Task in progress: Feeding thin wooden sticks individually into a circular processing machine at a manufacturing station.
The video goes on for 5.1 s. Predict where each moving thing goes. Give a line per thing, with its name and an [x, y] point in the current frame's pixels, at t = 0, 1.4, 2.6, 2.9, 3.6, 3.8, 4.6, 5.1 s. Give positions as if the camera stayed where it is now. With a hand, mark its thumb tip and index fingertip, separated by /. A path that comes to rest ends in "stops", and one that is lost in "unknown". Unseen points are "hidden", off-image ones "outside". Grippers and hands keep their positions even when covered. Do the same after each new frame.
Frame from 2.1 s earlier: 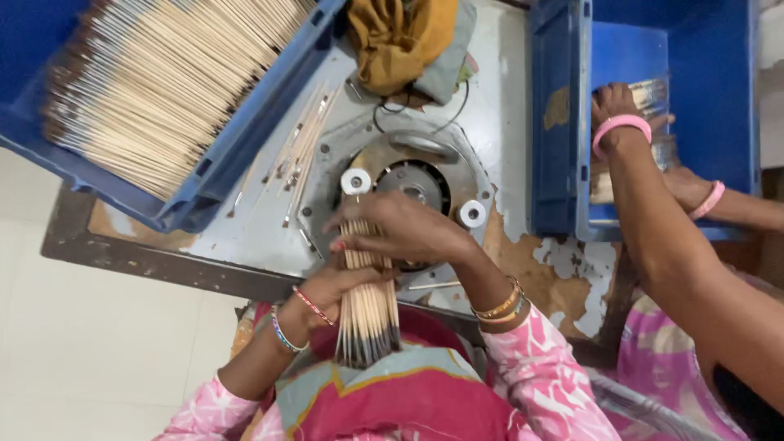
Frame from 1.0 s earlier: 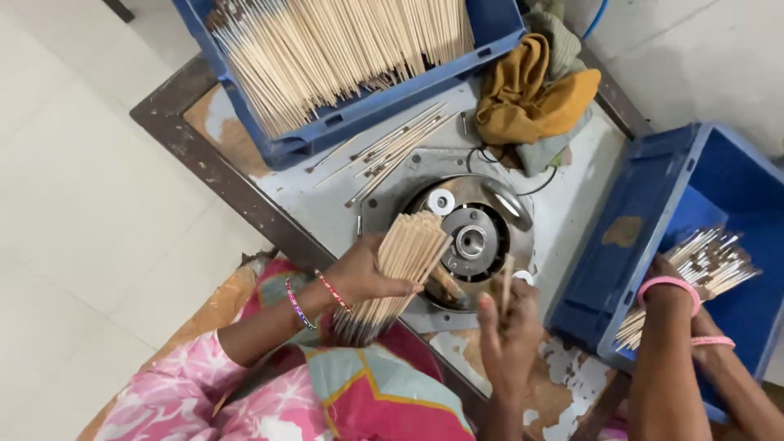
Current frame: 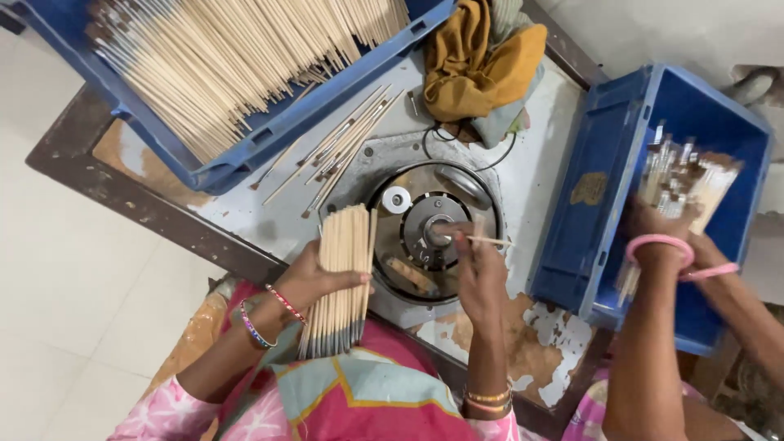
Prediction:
large bundle of wooden brush sticks: [339, 282] [328, 283] [358, 268] [332, 285] [331, 283] [372, 259] [385, 259] [338, 286]
small bunch of wooden brush sticks: [478, 239] [451, 230] [511, 256] [452, 234] [448, 231] [406, 270] [404, 273] [450, 235]
left hand: [361, 276]/[359, 261] [354, 274]/[352, 261] [387, 269]/[377, 240] [353, 275]/[354, 255] [354, 272]/[353, 259] [388, 285]/[381, 250] [401, 281]/[400, 248] [361, 277]/[361, 262]
right hand: [460, 242]/[453, 239] [457, 239]/[457, 230] [481, 264]/[473, 254] [454, 246]/[457, 232] [448, 237]/[450, 230] [431, 275]/[430, 264] [432, 287]/[438, 263] [454, 246]/[453, 228]

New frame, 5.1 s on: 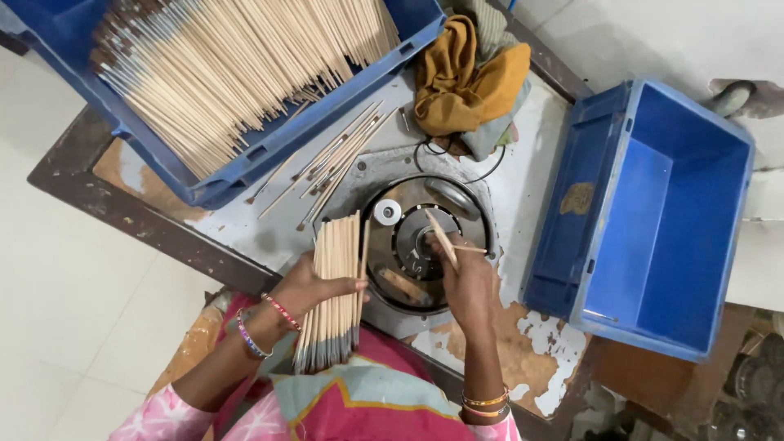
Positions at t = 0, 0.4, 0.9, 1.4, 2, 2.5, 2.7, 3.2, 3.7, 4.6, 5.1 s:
large bundle of wooden brush sticks: [333, 292] [361, 272] [374, 259] [331, 291] [337, 282] [368, 270] [342, 292] [369, 268] [343, 290] [389, 264] [337, 288]
small bunch of wooden brush sticks: [442, 240] [490, 248] [405, 275] [439, 242] [441, 241] [475, 281] [442, 239] [439, 282] [475, 257] [413, 282] [452, 245]
left hand: [356, 282]/[356, 268] [391, 279]/[386, 254] [391, 282]/[388, 246] [355, 283]/[358, 264] [365, 283]/[364, 256] [388, 297]/[401, 258] [376, 275]/[375, 263] [391, 298]/[396, 256] [372, 287]/[370, 268] [393, 292]/[400, 255] [360, 283]/[359, 266]
right hand: [446, 251]/[446, 234] [469, 263]/[469, 246] [423, 276]/[423, 264] [446, 254]/[445, 240] [452, 253]/[452, 239] [455, 279]/[454, 265] [455, 257]/[458, 238] [436, 286]/[441, 264] [443, 264]/[439, 247] [427, 292]/[430, 275] [440, 253]/[440, 243]

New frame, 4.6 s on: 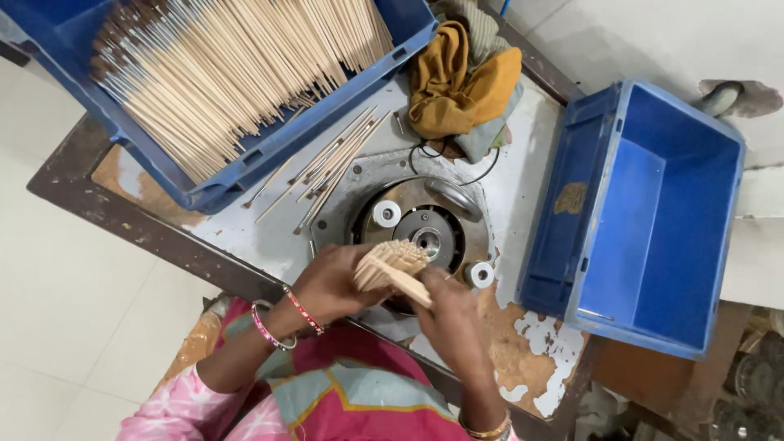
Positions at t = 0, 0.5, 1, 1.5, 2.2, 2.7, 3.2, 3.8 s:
large bundle of wooden brush sticks: [383, 266] [333, 291] [335, 298] [370, 270] [377, 271] [329, 292] [366, 288] [319, 294]
small bunch of wooden brush sticks: [407, 283] [445, 247] [431, 247] [435, 289] [410, 292] [444, 248] [426, 301] [432, 246]
left hand: [388, 293]/[394, 256] [355, 285]/[354, 269] [366, 282]/[362, 263] [387, 301]/[394, 263] [379, 302]/[388, 261] [352, 290]/[352, 272] [381, 321]/[394, 286] [340, 281]/[345, 269]
right hand: [421, 293]/[423, 276] [434, 255]/[434, 245] [445, 264]/[448, 244] [429, 290]/[431, 275] [416, 301]/[418, 284] [435, 259]/[432, 245] [417, 308]/[425, 286] [434, 259]/[438, 248]

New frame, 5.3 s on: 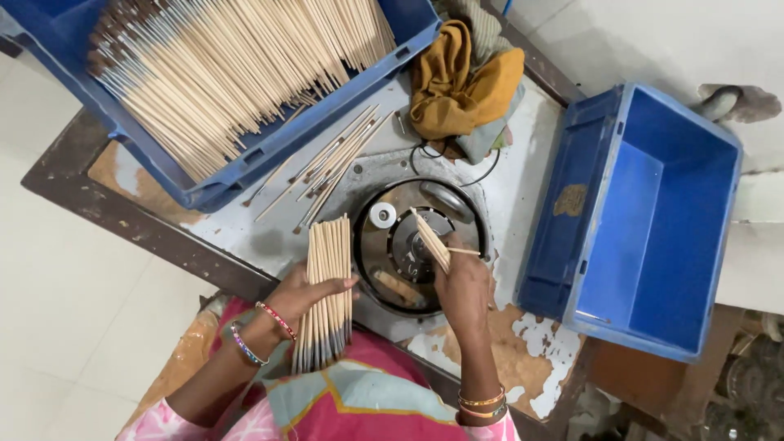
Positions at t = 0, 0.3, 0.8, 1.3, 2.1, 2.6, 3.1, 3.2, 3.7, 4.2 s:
large bundle of wooden brush sticks: [325, 294] [370, 266] [326, 291] [336, 299] [337, 295] [360, 275] [335, 290] [361, 274] [326, 296] [350, 279]
small bunch of wooden brush sticks: [435, 245] [398, 284] [437, 242] [434, 249] [438, 248] [470, 277] [455, 255] [416, 281] [433, 245] [461, 253]
left hand: [348, 280]/[352, 272] [379, 296]/[379, 267] [348, 285]/[350, 271] [366, 284]/[362, 269] [364, 280]/[361, 264] [387, 299]/[391, 265] [362, 288]/[364, 271] [379, 301]/[375, 275] [347, 283]/[350, 269] [377, 276]/[375, 254]
right hand: [446, 260]/[450, 243] [414, 299]/[417, 281] [432, 254]/[438, 248] [447, 272]/[455, 242] [448, 265]/[453, 239] [425, 290]/[436, 274] [436, 257]/[440, 237] [423, 276]/[425, 259] [442, 260]/[447, 243] [472, 261]/[477, 243]

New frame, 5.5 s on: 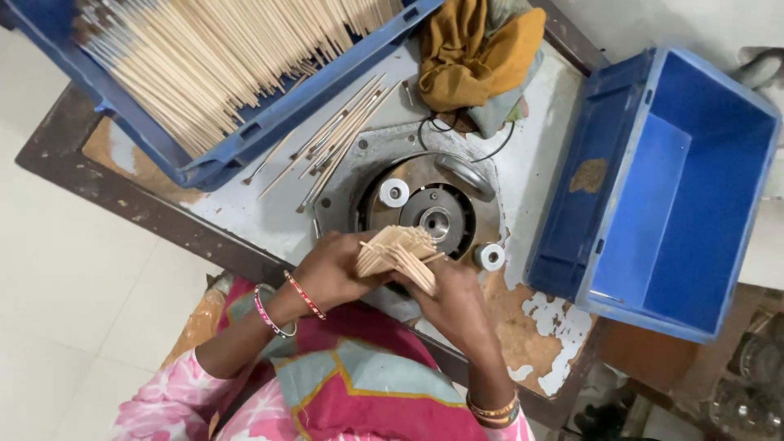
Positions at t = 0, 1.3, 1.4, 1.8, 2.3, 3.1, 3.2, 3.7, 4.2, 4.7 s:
large bundle of wooden brush sticks: [390, 251] [337, 272] [358, 266] [336, 271] [374, 246] [363, 244] [352, 260] [333, 262] [345, 263] [374, 267]
small bunch of wooden brush sticks: [414, 269] [460, 231] [453, 257] [445, 228] [459, 265] [511, 252] [451, 229] [530, 262] [693, 289] [613, 284]
left hand: [386, 280]/[391, 250] [360, 267]/[364, 255] [379, 279]/[377, 254] [367, 257]/[369, 242] [389, 278]/[404, 235] [390, 268]/[392, 227] [379, 256]/[380, 227] [356, 255]/[354, 237] [370, 258]/[366, 241] [395, 294]/[395, 263]
right hand: [404, 281]/[414, 259] [440, 241]/[447, 225] [439, 245]/[441, 235] [453, 242]/[458, 223] [421, 275]/[434, 263] [450, 261]/[458, 233] [462, 238]/[473, 222] [480, 247]/[482, 237] [656, 287]/[665, 282] [446, 269]/[453, 258]

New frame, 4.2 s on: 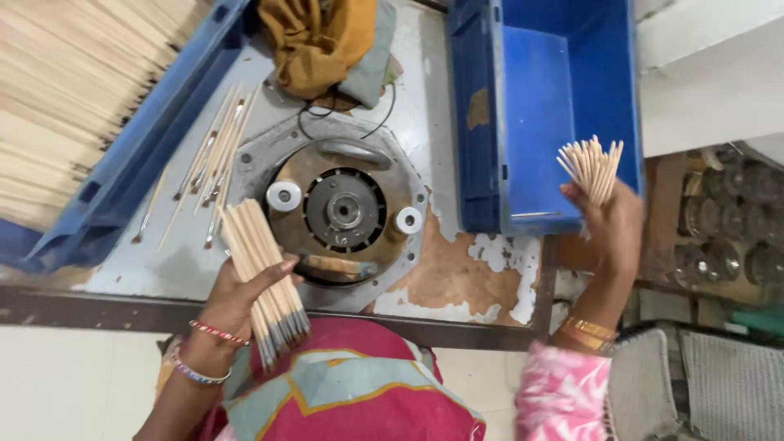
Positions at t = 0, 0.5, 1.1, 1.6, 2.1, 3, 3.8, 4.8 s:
large bundle of wooden brush sticks: [263, 282] [284, 276] [264, 284] [298, 262] [261, 292] [275, 260] [290, 259] [266, 294]
small bunch of wooden brush sticks: [593, 178] [517, 201] stops
small bunch of wooden brush sticks: hidden hidden [366, 202] [349, 248] [380, 193] [329, 248] [325, 260] [345, 207]
left hand: [285, 268]/[279, 252] [310, 294]/[305, 263] [282, 272]/[283, 259] [306, 293]/[297, 258] [277, 284]/[283, 266] [296, 292]/[291, 258] [302, 293]/[305, 262] [283, 271]/[288, 264]
right hand: [566, 187]/[575, 180] [360, 249]/[366, 235] [359, 200]/[366, 198] [340, 268]/[340, 265] [360, 210]/[370, 214] [353, 236]/[352, 234] [320, 278]/[315, 266] [361, 217]/[358, 207]

